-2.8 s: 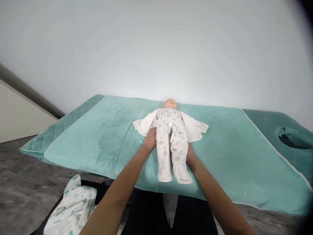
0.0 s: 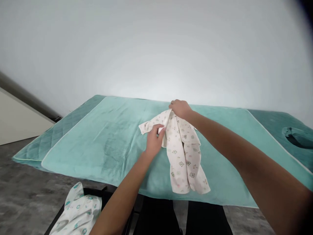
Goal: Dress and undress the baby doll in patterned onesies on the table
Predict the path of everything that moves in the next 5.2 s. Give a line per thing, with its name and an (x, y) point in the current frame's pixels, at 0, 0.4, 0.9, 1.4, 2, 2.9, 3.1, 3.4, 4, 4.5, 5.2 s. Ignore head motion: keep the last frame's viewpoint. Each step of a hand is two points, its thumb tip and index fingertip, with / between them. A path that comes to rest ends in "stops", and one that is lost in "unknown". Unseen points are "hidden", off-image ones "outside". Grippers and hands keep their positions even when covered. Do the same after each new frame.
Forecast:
cream patterned baby shirt: (172, 125) (176, 127) (175, 128) (172, 129) (175, 131) (175, 132) (175, 133) (174, 133) (170, 131) stops
cream patterned baby pants: (185, 161) (185, 161) (185, 161) (185, 161) (186, 171) (177, 176) stops
left hand: (163, 129)/(163, 128) (188, 144)/(190, 140) (141, 133)/(139, 127) (130, 130)/(132, 127) (182, 176)/(174, 180) (171, 148)/(170, 143) (171, 150)/(172, 149) (167, 135)/(168, 136) (166, 113)/(166, 115) (169, 112)/(169, 115) (168, 114)/(168, 116)
right hand: (174, 110)/(170, 110) (180, 113)/(174, 110) (206, 125)/(208, 126) (205, 121)/(205, 121) (190, 168)/(198, 174) (185, 149)/(183, 146) (189, 147)/(186, 149) (187, 139)/(189, 143) (172, 113)/(173, 117) (172, 112)/(171, 115) (170, 116)/(169, 116)

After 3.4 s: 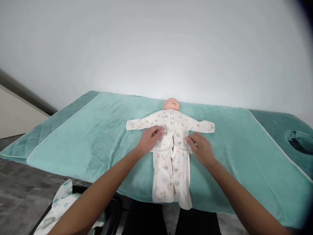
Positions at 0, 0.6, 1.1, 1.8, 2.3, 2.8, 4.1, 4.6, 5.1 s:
cream patterned baby shirt: (171, 130) (169, 127) (168, 127) (168, 128) (167, 130) (167, 129) (170, 134) (174, 133) (179, 132)
left hand: (163, 131)/(165, 132) (168, 107)/(168, 110) (171, 107)/(171, 110) (170, 108)/(170, 111) (170, 108)/(170, 113) (169, 110)/(171, 111) (169, 113)/(170, 111) unknown
right hand: (185, 138)/(187, 143) (175, 108)/(175, 113) (174, 107)/(173, 110) (172, 111)/(172, 111) (170, 114)/(169, 113) (171, 114)/(171, 113) (173, 116)/(174, 117) unknown

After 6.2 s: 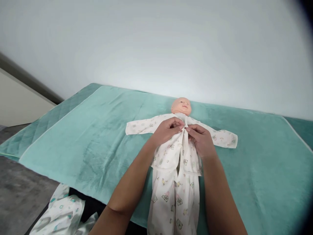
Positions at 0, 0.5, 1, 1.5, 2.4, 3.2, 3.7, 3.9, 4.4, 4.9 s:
cream patterned baby shirt: (179, 144) (179, 145) (181, 145) (182, 146) (185, 145) (189, 142) (191, 140) (191, 139) (194, 139) (196, 140)
left hand: (184, 127)/(183, 127) (185, 127)/(184, 126) (187, 129)/(186, 129) (189, 134)/(189, 130) (190, 131)/(193, 132) (193, 124)/(196, 118) (200, 116)/(198, 121) (201, 115)/(201, 119) (206, 116)/(207, 118) (209, 116)/(210, 119)
right hand: (186, 129)/(186, 130) (186, 131)/(186, 134) (190, 131)/(189, 135) (188, 135)/(191, 132) (193, 132)/(195, 130) (202, 128)/(203, 125) (201, 120)/(201, 123) (207, 118)/(205, 118) (209, 119)/(212, 118) (211, 121)/(213, 119)

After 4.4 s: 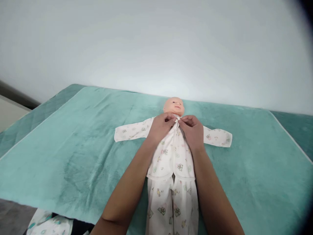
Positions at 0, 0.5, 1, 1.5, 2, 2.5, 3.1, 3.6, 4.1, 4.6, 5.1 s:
cream patterned baby shirt: (173, 146) (175, 145) (178, 145) (179, 143) (178, 142) (177, 141) (177, 140) stops
left hand: (176, 119)/(177, 121) (179, 119)/(180, 121) (183, 120)/(182, 118) (183, 119)/(183, 118) (183, 118)/(183, 118) (181, 115)/(180, 114) (179, 117)/(181, 113) (181, 115)/(179, 117) (179, 113)/(179, 116) (176, 115)/(178, 111) (171, 138)/(174, 138)
right hand: (180, 121)/(181, 119) (181, 122)/(183, 120) (184, 122)/(187, 123) (186, 121)/(190, 117) (187, 118)/(185, 117) (182, 121)/(179, 120) (182, 121)/(184, 115) (182, 119)/(184, 116) (183, 116)/(183, 115) (182, 116)/(184, 115) (176, 146)/(180, 148)

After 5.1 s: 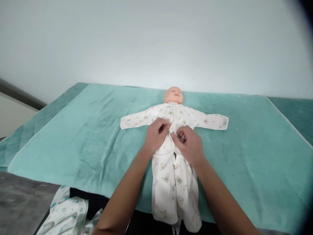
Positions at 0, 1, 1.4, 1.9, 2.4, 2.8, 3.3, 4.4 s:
cream patterned baby shirt: (174, 125) (172, 128) (171, 128) (169, 128) (165, 131) (160, 134) (158, 135) hidden
cream patterned baby pants: (175, 187) (175, 187) (175, 187) (175, 187) (175, 187) (175, 187) (175, 187) (164, 186)
left hand: (168, 125)/(171, 126) (173, 130)/(174, 132) (173, 136)/(176, 133) (168, 137)/(172, 136) (161, 136)/(164, 131) (134, 138)/(134, 130) (109, 142)/(108, 137) (139, 179)/(139, 168)
right hand: (174, 132)/(178, 135) (178, 139)/(176, 138) (175, 139)/(177, 136) (175, 140)/(175, 137) (176, 141)/(169, 138) (180, 162)/(172, 154) (197, 125)/(199, 126) (180, 161)/(179, 157)

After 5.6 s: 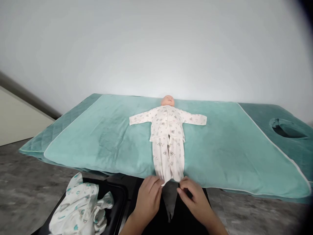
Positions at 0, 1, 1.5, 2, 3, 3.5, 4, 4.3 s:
baby doll: (168, 102) (168, 102) (163, 98) stops
cream patterned baby shirt: (167, 123) (167, 123) (165, 110) (166, 116) (165, 120) stops
cream patterned baby pants: (168, 161) (166, 160) (167, 148) (172, 154) stops
white and teal patterned baby clothes: (78, 208) (78, 208) (78, 208) (78, 208) outside outside (58, 231) (158, 164)
left hand: (159, 187)/(165, 184) (150, 135)/(148, 132) (158, 119)/(157, 116) (145, 134)/(145, 132) outside (74, 230)/(63, 234) (70, 217)/outside (152, 166)/(139, 151)
right hand: (180, 189)/(183, 194) (189, 137)/(188, 137) (176, 122)/(175, 119) unknown

